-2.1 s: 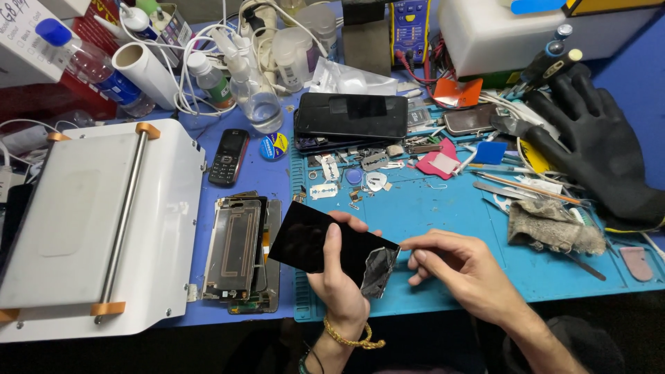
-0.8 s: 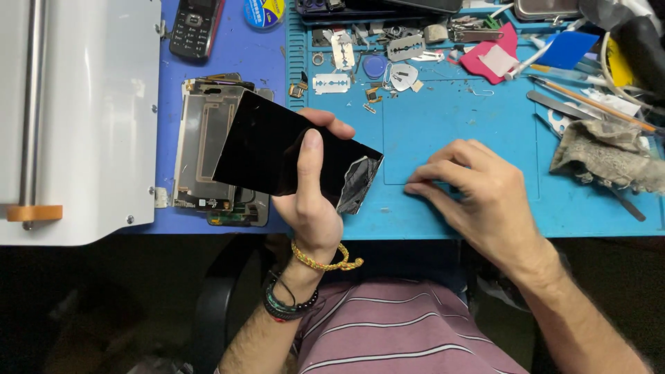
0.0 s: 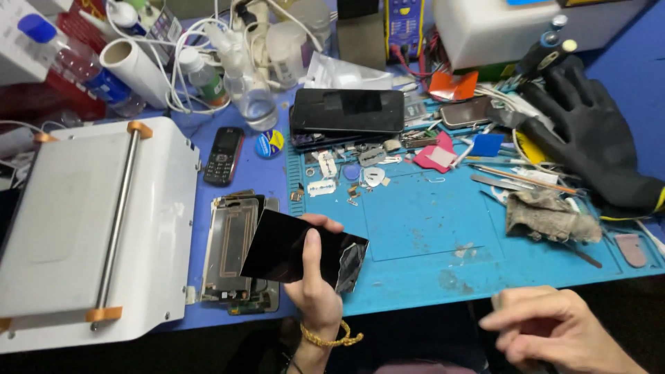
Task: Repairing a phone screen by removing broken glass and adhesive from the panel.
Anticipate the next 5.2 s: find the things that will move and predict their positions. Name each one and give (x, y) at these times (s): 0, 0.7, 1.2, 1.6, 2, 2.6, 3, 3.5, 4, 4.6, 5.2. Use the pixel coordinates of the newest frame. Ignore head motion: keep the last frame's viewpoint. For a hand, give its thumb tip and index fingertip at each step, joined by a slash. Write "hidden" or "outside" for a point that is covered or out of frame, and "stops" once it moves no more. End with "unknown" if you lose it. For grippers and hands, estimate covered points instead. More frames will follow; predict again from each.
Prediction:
black phone display panel with cracked corner: (304, 252) (331, 252) (336, 249) (365, 239) (359, 234) (336, 255) (339, 248) (380, 234) (383, 246) (386, 252) (382, 255)
left hand: (310, 232)/(323, 223) (343, 234)/(354, 227) (350, 230)/(352, 221) (365, 219)/(357, 208) (357, 218)/(355, 209) (357, 241)/(367, 225) (361, 240)/(368, 221) (398, 233)/(393, 202) (410, 233)/(399, 211) (412, 233)/(400, 215) (408, 233)/(396, 220)
right hand: (499, 350)/(481, 324) (655, 323)/(655, 317) outside outside outside (454, 230)/(443, 222) (397, 243)/(397, 257) (447, 211)/(442, 228) (441, 213)/(443, 240) (449, 217)/(443, 245) (441, 229)/(421, 228)

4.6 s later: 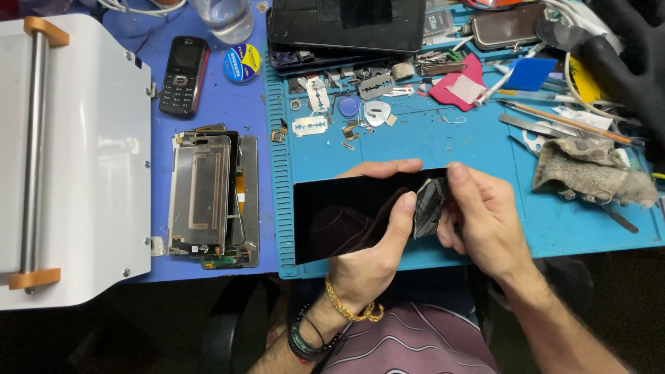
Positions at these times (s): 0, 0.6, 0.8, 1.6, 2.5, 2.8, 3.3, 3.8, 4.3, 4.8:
left hand: (405, 195)/(393, 171) (400, 194)/(386, 176) (405, 197)/(392, 180) (401, 194)/(393, 177) (350, 202)/(367, 186) (349, 196)/(366, 187) (352, 201)/(366, 190) stops
right hand: (452, 171)/(439, 203) (440, 186)/(416, 181) (437, 181)/(418, 182) (430, 193)/(414, 178) (444, 186)/(432, 171) (441, 180)/(430, 173) (439, 185)/(431, 178) (440, 183)/(432, 179) (426, 191)/(433, 181) (426, 192)/(424, 177)

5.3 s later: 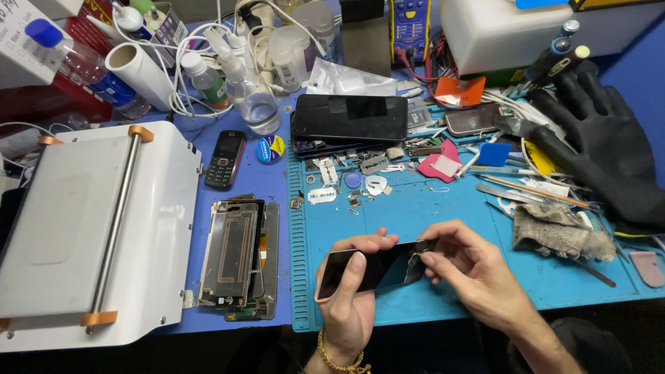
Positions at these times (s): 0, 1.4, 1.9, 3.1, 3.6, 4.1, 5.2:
left hand: (360, 256)/(376, 249) (354, 256)/(372, 248) (355, 258)/(375, 250) (351, 256)/(370, 247) (351, 256)/(371, 247) (354, 259)/(372, 239) (416, 268)/(427, 238)
right hand: (424, 257)/(420, 241) (420, 258)/(419, 243) (414, 262)/(421, 246) (421, 256)/(415, 242) (422, 255)/(416, 244) (421, 258)/(411, 243) (442, 244)/(427, 260)

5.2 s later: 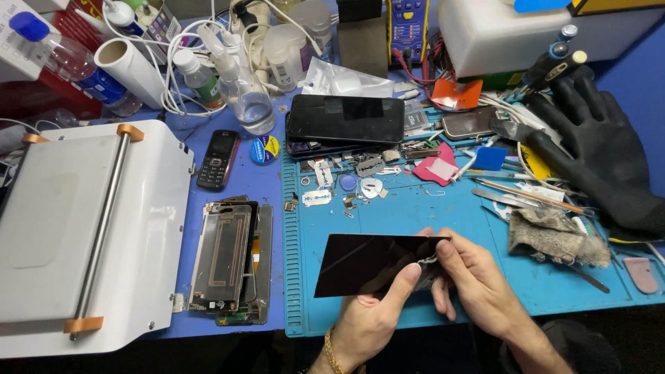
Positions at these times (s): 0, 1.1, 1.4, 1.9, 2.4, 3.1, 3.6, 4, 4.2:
black phone display panel with cracked corner: (382, 265) (382, 262) (383, 259) (366, 254) (377, 258) (380, 268) (378, 272) stops
left hand: (415, 268)/(427, 239) (417, 264)/(419, 256) (420, 264)/(424, 251) (406, 256)/(411, 253) (413, 263)/(412, 255) (424, 272)/(420, 257) stops
right hand: (441, 245)/(426, 261) (435, 252)/(429, 269) (440, 237)/(439, 263) (450, 235)/(430, 244) (449, 239)/(445, 261) (444, 242)/(438, 261) (440, 247)/(435, 255) (441, 249)/(437, 257) (437, 253)/(426, 243)

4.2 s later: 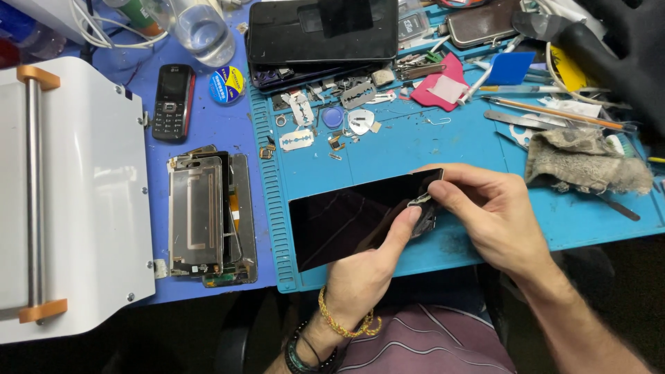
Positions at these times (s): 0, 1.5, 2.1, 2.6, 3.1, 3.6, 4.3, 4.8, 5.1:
black phone display panel with cracked corner: (366, 217) (362, 209) (360, 211) (358, 207) (356, 207) (358, 212) stops
left hand: (415, 215)/(410, 194) (407, 207)/(402, 182) (405, 207)/(401, 183) (405, 204)/(398, 180) (403, 202)/(398, 188) (405, 206)/(398, 190) (406, 214)/(401, 192) (410, 214)/(404, 194) (408, 214)/(405, 198)
right hand: (432, 186)/(419, 176) (431, 175)/(420, 184) (422, 182)/(398, 165) (424, 186)/(404, 172) (416, 212)/(399, 181) (421, 193)/(404, 174) (420, 203)/(403, 171) (423, 197)/(407, 172) (424, 206)/(407, 172)

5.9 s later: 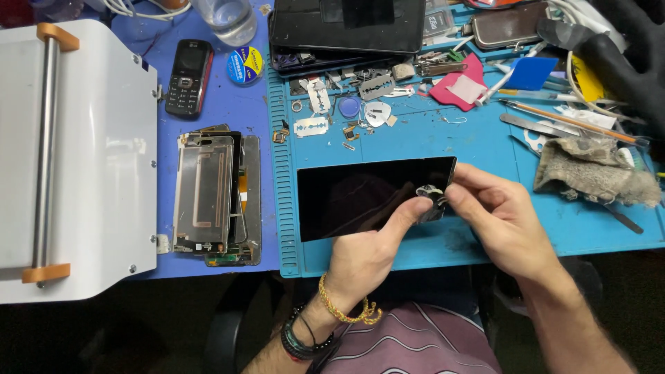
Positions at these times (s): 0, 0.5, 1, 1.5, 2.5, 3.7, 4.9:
black phone display panel with cracked corner: (375, 197) (383, 209) (379, 205) (401, 200) stops
left hand: (423, 206)/(421, 186) (436, 212)/(432, 188) (430, 206)/(430, 191) (429, 204)/(425, 194) (425, 207)/(425, 192) (425, 195)/(430, 181) (422, 196)/(422, 180)
right hand: (447, 192)/(426, 170) (434, 190)/(417, 164) (436, 197)/(423, 170) (472, 167)/(448, 161) (444, 191)/(440, 152) (446, 184)/(435, 146) (449, 176)/(427, 144)

